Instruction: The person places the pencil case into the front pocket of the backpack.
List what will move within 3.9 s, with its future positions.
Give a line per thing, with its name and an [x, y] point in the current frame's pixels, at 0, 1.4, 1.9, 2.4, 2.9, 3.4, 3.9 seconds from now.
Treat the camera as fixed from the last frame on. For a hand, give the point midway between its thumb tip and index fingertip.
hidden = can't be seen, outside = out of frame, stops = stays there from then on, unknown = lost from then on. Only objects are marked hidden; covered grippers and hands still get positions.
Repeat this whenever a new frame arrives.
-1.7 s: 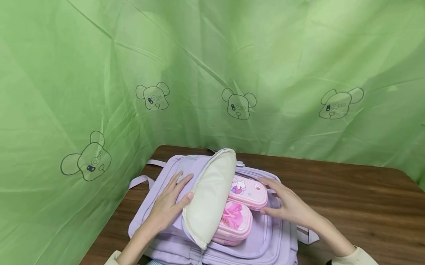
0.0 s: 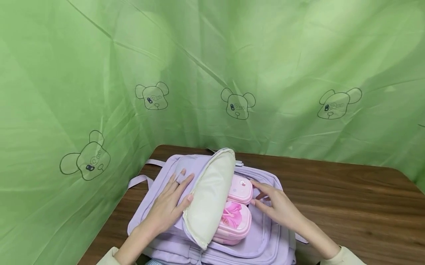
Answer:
lavender backpack pocket flap with cream lining: [210, 197] [208, 196] [208, 196] [209, 196] [215, 198] [226, 202] [241, 204]
left hand: [190, 187] [189, 186] [189, 186] [187, 185] [200, 183] [226, 187] [251, 198]
right hand: [251, 193] [315, 211] unknown

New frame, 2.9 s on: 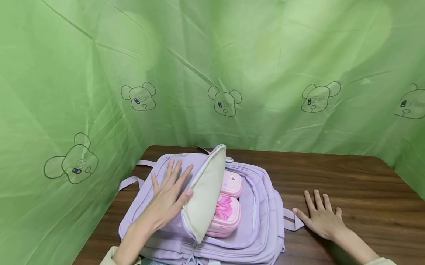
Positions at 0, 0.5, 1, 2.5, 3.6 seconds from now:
lavender backpack pocket flap with cream lining: [205, 193] [215, 196] [229, 197] [235, 200] [235, 201]
left hand: [190, 180] [214, 182] [239, 191] [254, 207] [254, 208]

